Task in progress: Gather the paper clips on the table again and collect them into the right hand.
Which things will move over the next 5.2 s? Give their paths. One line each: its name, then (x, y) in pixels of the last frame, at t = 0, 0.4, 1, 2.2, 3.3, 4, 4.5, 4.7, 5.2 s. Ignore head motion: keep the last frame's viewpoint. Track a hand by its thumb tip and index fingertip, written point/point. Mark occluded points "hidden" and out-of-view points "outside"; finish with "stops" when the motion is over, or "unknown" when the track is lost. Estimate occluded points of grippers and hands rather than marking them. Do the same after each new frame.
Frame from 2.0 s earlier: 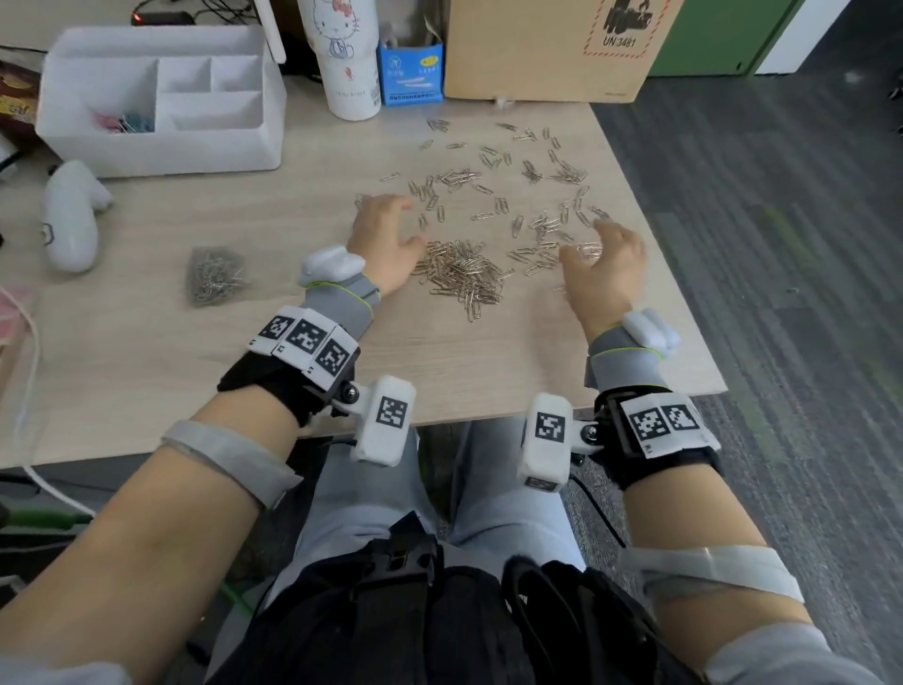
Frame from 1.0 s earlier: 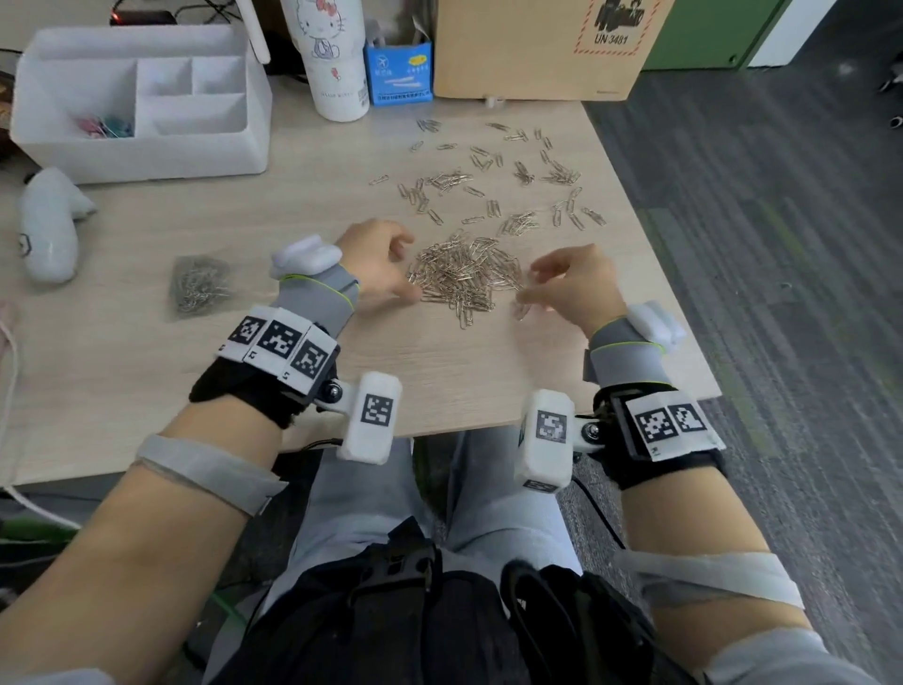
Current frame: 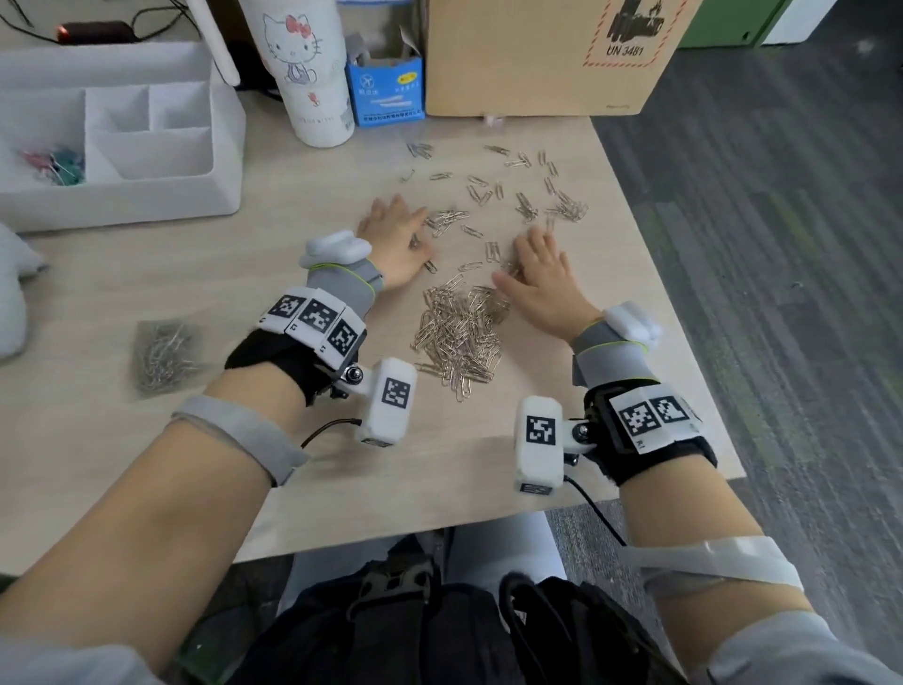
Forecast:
silver paper clips: (460, 328) (465, 318) (469, 320) (459, 322) (478, 336) (462, 334) (521, 315) (539, 309) (565, 318)
left hand: (431, 249)/(426, 219) (429, 202)/(437, 177) (445, 173)/(452, 145) (450, 279)/(458, 275) (476, 357)/(471, 301) (463, 294)/(453, 269) (530, 302)/(536, 280) (502, 264)/(512, 241) (493, 334)/(497, 305)
right hand: (488, 272)/(510, 249) (527, 209)/(547, 190) (512, 177)/(527, 154) (482, 280)/(464, 274) (525, 299)/(509, 287) (536, 274)/(515, 271) (516, 273)/(496, 263) (533, 275)/(508, 273) (564, 290)/(540, 279)

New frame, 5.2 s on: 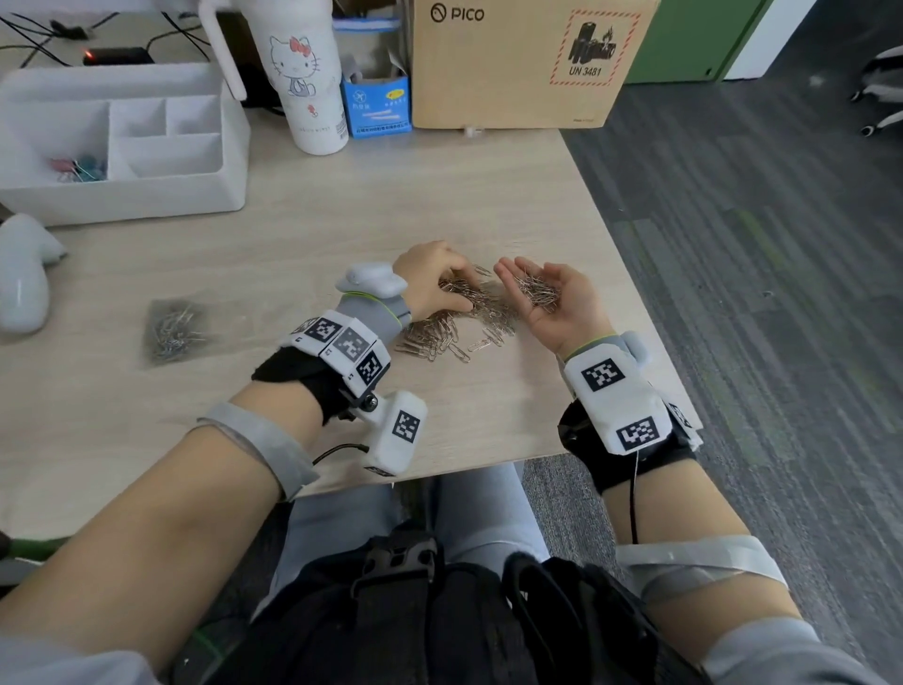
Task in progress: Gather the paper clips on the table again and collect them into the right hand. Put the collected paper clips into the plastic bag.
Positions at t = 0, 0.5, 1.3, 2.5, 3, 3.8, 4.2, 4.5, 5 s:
silver paper clips: (536, 291) (519, 285) (497, 279) (449, 279) (386, 280) (304, 282) (294, 283) (378, 338) (378, 338)
clear plastic bag of paper clips: (182, 329) (182, 329) (182, 329) (182, 329) (283, 316) (258, 315) (259, 313) (255, 314) (267, 317)
left hand: (474, 310)/(477, 285) (469, 271)/(467, 253) (437, 329)/(436, 265) (443, 274)/(452, 251) (319, 271)/(280, 278) (288, 259)/(282, 277) (281, 256)/(267, 275) (278, 256)/(262, 276) (291, 258)/(281, 277)
right hand: (536, 268)/(514, 259) (523, 259)/(499, 260) (487, 255)/(464, 244) (442, 253)/(417, 244) (375, 257)/(348, 250) (301, 256)/(265, 278) (299, 231)/(261, 278) (293, 211)/(257, 273) (353, 245)/(329, 253)

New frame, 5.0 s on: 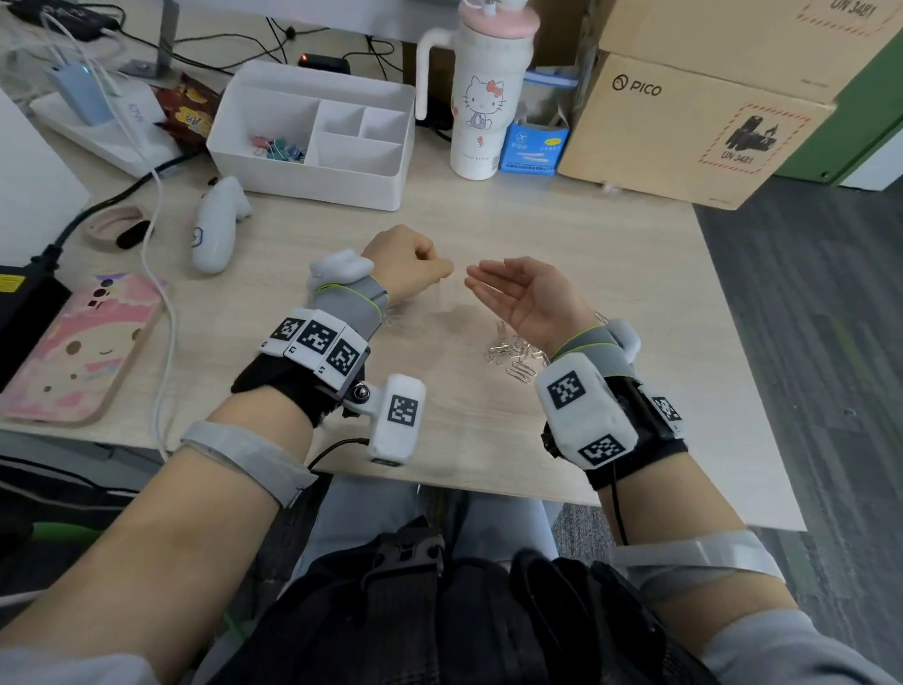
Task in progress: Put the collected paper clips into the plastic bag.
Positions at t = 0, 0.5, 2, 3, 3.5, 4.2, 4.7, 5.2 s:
silver paper clips: (516, 356) (571, 356) (583, 347) (654, 356) (680, 372) (652, 367) (646, 368) (614, 346)
clear plastic bag of paper clips: (404, 311) (345, 301) stops
left hand: (447, 266)/(437, 280) (563, 322)/(542, 299) (585, 362)/(583, 332) (640, 346)/(654, 331) (633, 418)/(620, 343) (563, 401)/(585, 349) (572, 348)/(575, 337) (635, 334)/(640, 322)
right hand: (503, 268)/(483, 270) (610, 324)/(603, 315) (622, 349)/(609, 339) (641, 326)/(631, 312) (685, 332)/(673, 336) (639, 335)/(635, 327) (638, 338)/(626, 329) (614, 315)/(602, 308)

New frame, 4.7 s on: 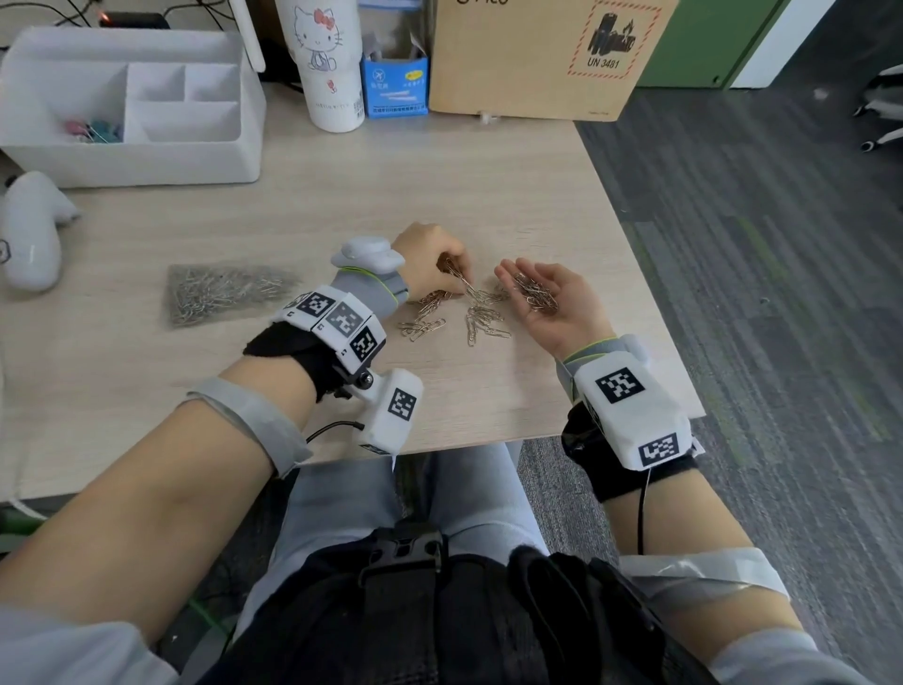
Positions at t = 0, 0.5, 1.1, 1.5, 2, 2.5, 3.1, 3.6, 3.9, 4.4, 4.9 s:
silver paper clips: (535, 294) (495, 282) (524, 284) (518, 284) (508, 285) (477, 273) (425, 258) (413, 269) (392, 270) (348, 254) (441, 310)
clear plastic bag of paper clips: (227, 292) (227, 292) (227, 292) (227, 292) (227, 292) (227, 292) (227, 292) (325, 289) (319, 291) (292, 283) (280, 281)
left hand: (466, 291)/(468, 279) (517, 262)/(521, 249) (493, 274)/(488, 237) (448, 320)/(455, 286) (455, 280)/(448, 265) (485, 253)/(485, 242) (401, 263)/(394, 233) (336, 250)/(308, 266) (335, 250)/(321, 266) (294, 228)/(289, 250) (284, 214)/(278, 237)
right hand: (526, 266)/(513, 260) (497, 247)/(482, 242) (517, 258)/(506, 250) (511, 260)/(495, 252) (500, 261)/(484, 254) (469, 238)/(449, 224) (395, 235)/(364, 225) (384, 251)/(354, 243) (358, 253)/(326, 255) (316, 218)/(282, 247) (334, 203)/(303, 218)

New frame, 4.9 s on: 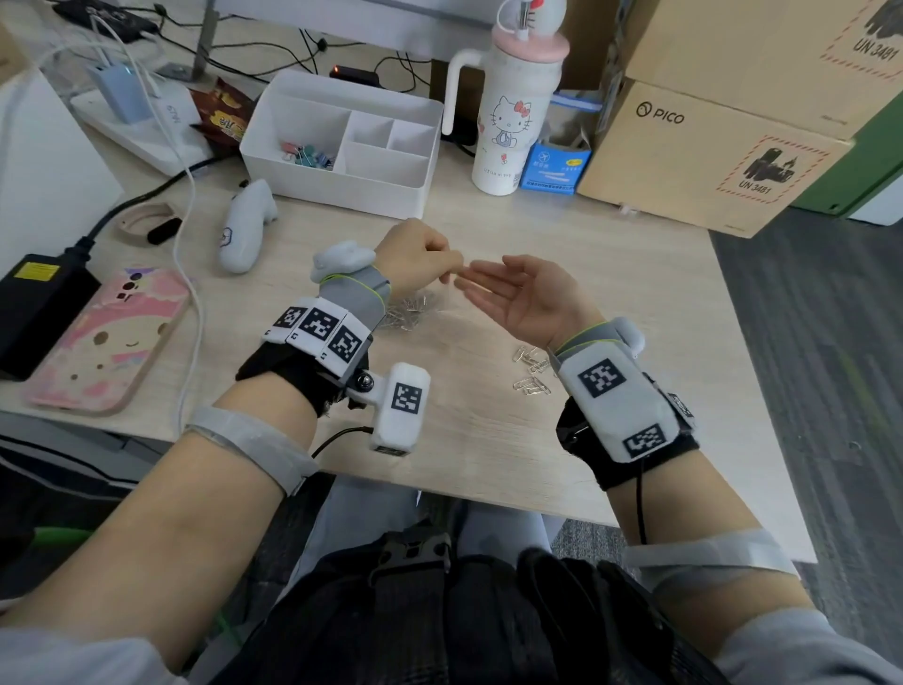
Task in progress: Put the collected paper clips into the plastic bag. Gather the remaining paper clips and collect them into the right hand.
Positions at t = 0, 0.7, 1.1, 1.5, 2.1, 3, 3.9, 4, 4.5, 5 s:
silver paper clips: (531, 370) (531, 370) (531, 370) (531, 370) (574, 371) (579, 369) (571, 364) (577, 358) (643, 375) (653, 384)
clear plastic bag of paper clips: (409, 308) (414, 278) (451, 310) (407, 309) stops
left hand: (456, 262)/(450, 281) (436, 204)/(434, 225) (518, 272)/(499, 293) (568, 314)/(577, 312) (600, 403)/(581, 363) (589, 427)/(603, 342) (598, 370)/(592, 352) (608, 362)/(600, 345) (659, 374)/(672, 353) (587, 404)/(591, 367)
right hand: (499, 262)/(471, 269) (462, 211)/(412, 254) (547, 259)/(508, 284) (631, 320)/(621, 305) (598, 386)/(591, 357) (618, 383)/(626, 370) (652, 369)/(635, 366) (655, 366)/(639, 362) (649, 348)/(641, 334) (672, 364)/(644, 355)

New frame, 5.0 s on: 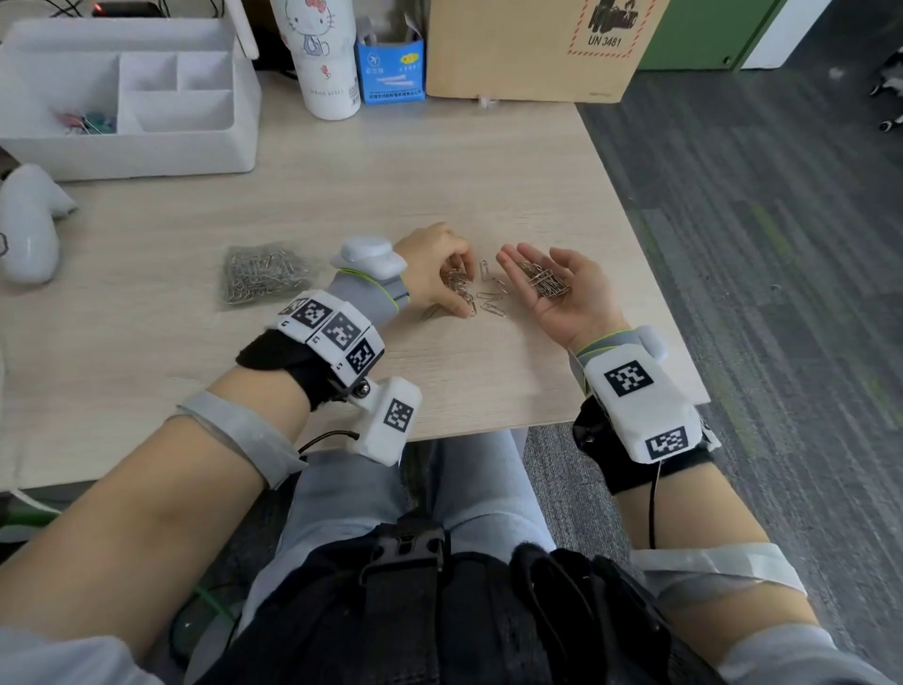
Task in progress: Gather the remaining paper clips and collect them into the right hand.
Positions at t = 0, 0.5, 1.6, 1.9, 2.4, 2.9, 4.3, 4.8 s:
silver paper clips: (545, 280) (549, 286) (564, 281) (550, 281) stops
left hand: (472, 317)/(471, 279) (469, 292)/(467, 277) (501, 294)/(492, 286) (470, 303)/(466, 264) (460, 299)/(458, 285) (464, 284)/(458, 277) (481, 312)/(475, 295) (477, 296)/(471, 288)
right hand: (545, 252)/(514, 250) (546, 259)/(517, 255) (554, 260)/(532, 245) (541, 258)/(518, 244) (533, 262)/(509, 247) (536, 261)/(511, 247) stops

